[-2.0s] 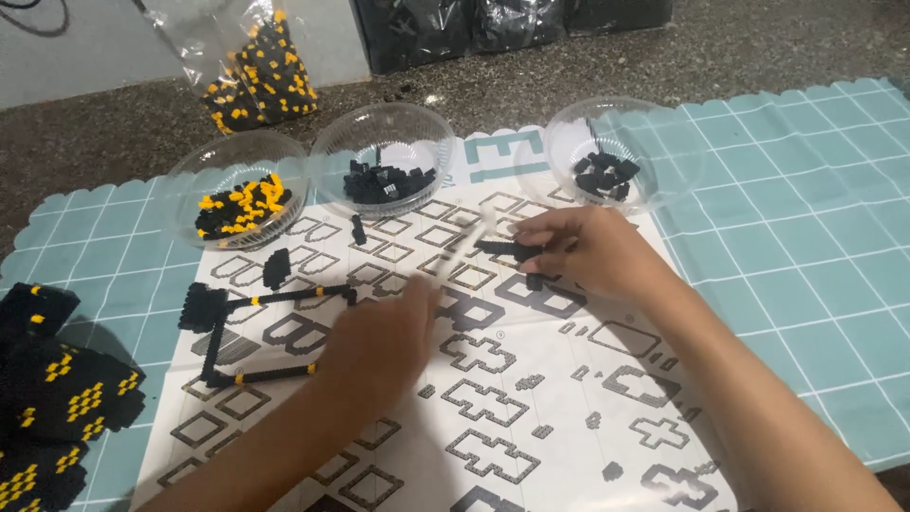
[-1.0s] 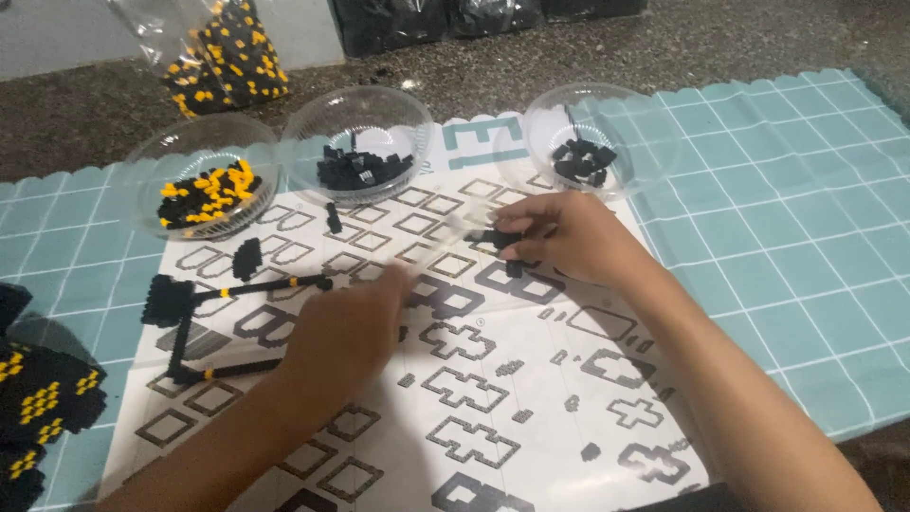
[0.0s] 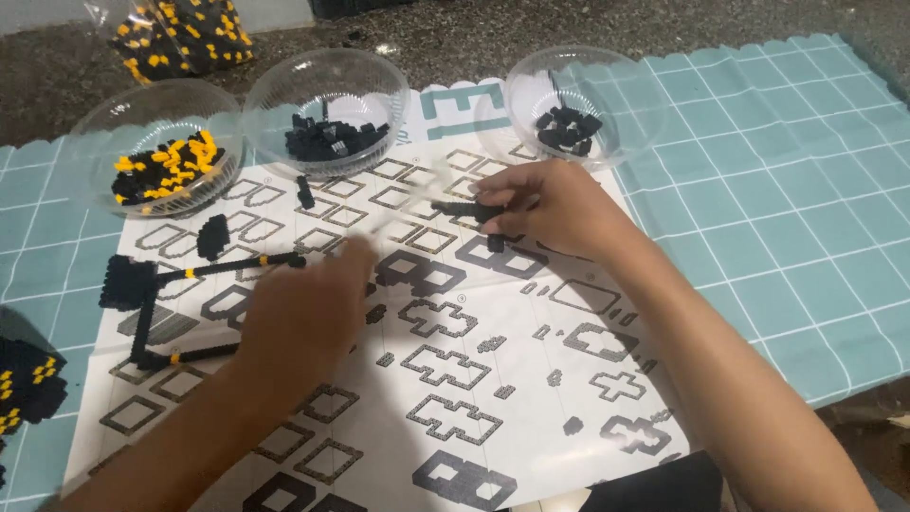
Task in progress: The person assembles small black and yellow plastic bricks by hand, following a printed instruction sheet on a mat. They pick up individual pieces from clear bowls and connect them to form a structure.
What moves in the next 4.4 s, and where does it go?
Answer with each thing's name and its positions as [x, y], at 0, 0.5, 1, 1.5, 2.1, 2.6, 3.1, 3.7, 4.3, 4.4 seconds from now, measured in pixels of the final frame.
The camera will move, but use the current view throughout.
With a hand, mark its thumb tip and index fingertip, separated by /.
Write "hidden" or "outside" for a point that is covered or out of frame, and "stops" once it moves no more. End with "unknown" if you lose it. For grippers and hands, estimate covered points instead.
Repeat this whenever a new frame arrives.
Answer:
small white plastic hammer: [402, 208] [410, 227] [412, 217] [405, 221] [426, 161] [417, 232] [421, 220] [405, 228] [380, 202] [362, 211]
left hand: [356, 279]/[355, 281] [358, 291]/[358, 283] [374, 266]/[369, 265] [368, 282]/[359, 269] [394, 251]/[376, 243] [384, 289]/[369, 290] [373, 272]/[362, 268] [371, 294]/[366, 290] [336, 239]/[335, 246] [332, 240]/[332, 238]
right hand: [489, 233]/[479, 193] [488, 234]/[478, 194] [490, 233]/[481, 194] [489, 234]/[482, 195] [490, 234]/[482, 193] [489, 234]/[481, 193] [494, 235]/[484, 195] [494, 229]/[482, 192] [482, 237]/[462, 186] [483, 239]/[461, 194]

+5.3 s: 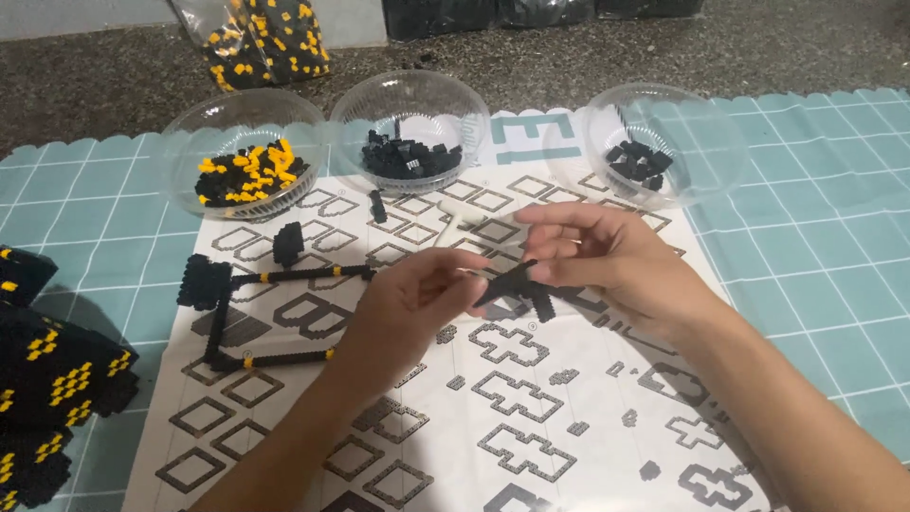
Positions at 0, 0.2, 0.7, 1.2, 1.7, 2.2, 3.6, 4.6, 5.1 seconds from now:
black L-shaped brick assembly: [518, 282] [511, 277] [503, 265] [489, 270] [510, 233] [509, 223] [575, 197] [564, 192] [558, 189]
left hand: [479, 286]/[489, 270] [465, 275]/[472, 255] [443, 258]/[461, 241] [480, 289]/[486, 249] [450, 256]/[471, 228] [469, 270]/[480, 245] [640, 148]/[668, 163] [659, 162]/[684, 157] [646, 37]/[692, 27]
right hand: [539, 278]/[517, 224] [543, 279]/[514, 226] [538, 283]/[502, 239] [513, 295]/[465, 258] [527, 261]/[500, 248] [528, 255]/[507, 246] [577, 202]/[561, 212] [578, 204]/[555, 216] [555, 211]/[580, 223]

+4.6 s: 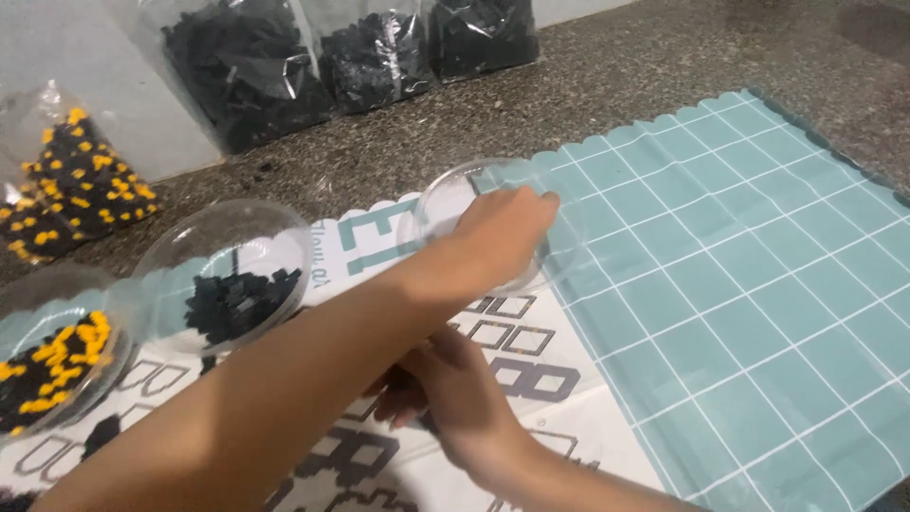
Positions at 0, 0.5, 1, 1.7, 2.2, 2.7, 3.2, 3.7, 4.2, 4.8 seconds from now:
black L-shaped brick assembly: [376, 336] [362, 341] [309, 402] [301, 447] stops
tiny black brick: hidden [337, 179] [206, 413] [241, 425] [245, 423] [242, 423] [251, 420] stops
left hand: [510, 238]/[534, 227] [354, 204]/[395, 187] [215, 429]/[220, 404] [238, 451]/[241, 406] [238, 445]/[240, 421] [233, 446]/[240, 418] [243, 443]/[244, 415] stops
right hand: [401, 340]/[379, 360] [368, 363]/[394, 375] [338, 451]/[299, 388] [319, 466]/[306, 419] [321, 465]/[308, 416] [320, 465]/[309, 414] [311, 473]/[305, 414] [313, 476]/[302, 423] stops

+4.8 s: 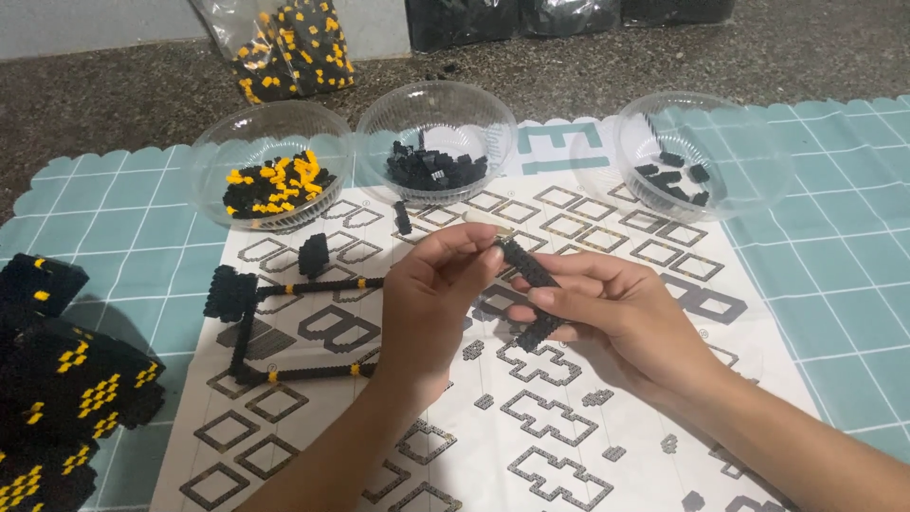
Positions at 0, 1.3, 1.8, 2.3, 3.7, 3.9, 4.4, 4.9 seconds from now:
small white plastic hammer: [479, 219] [479, 219] [459, 231] [519, 251] [523, 237] [522, 244] [518, 246] [513, 239]
black L-shaped brick assembly: [535, 274] [553, 248] [565, 251] [566, 253] [565, 253] [562, 252] [562, 252] [578, 258]
left hand: [493, 255]/[494, 234] [486, 264]/[482, 240] [446, 275]/[438, 255] [489, 270]/[493, 257] [486, 266]/[495, 239] [491, 264]/[496, 245] [488, 265]/[492, 248] [491, 265]/[499, 244]
right hand: [542, 303]/[528, 262] [560, 271]/[555, 251] [574, 271]/[569, 240] [575, 265]/[567, 239] [575, 270]/[565, 245] [574, 266]/[565, 242] [572, 270]/[562, 243] [535, 354]/[543, 380]

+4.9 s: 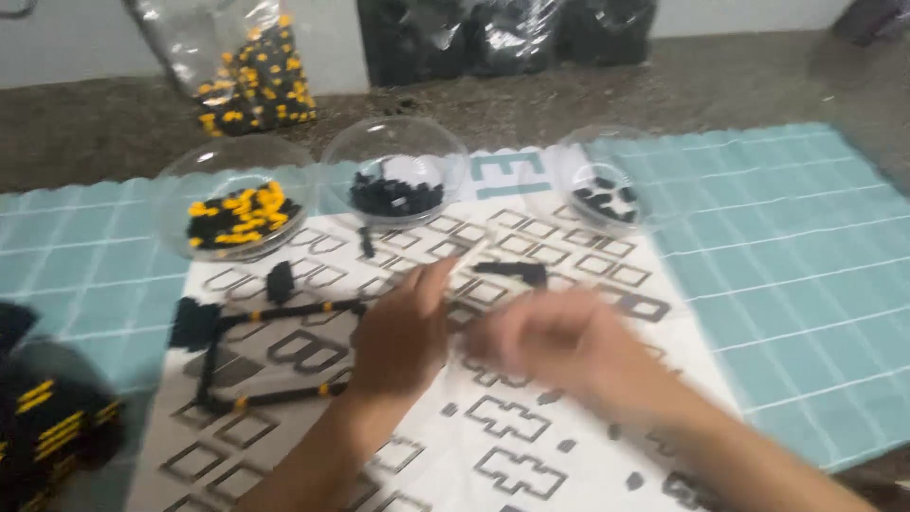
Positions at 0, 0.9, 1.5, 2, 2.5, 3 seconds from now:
small white plastic hammer: [466, 257] [462, 258] [447, 250] [467, 261] [472, 272] [473, 277]
left hand: [449, 282]/[456, 262] [437, 277]/[440, 266] [434, 272]/[437, 253] [451, 276]/[454, 257] [449, 285]/[458, 265] [454, 293]/[459, 275]
right hand: [489, 356]/[496, 376] [499, 352]/[492, 350] [517, 271]/[512, 253] [524, 274]/[515, 258] stops

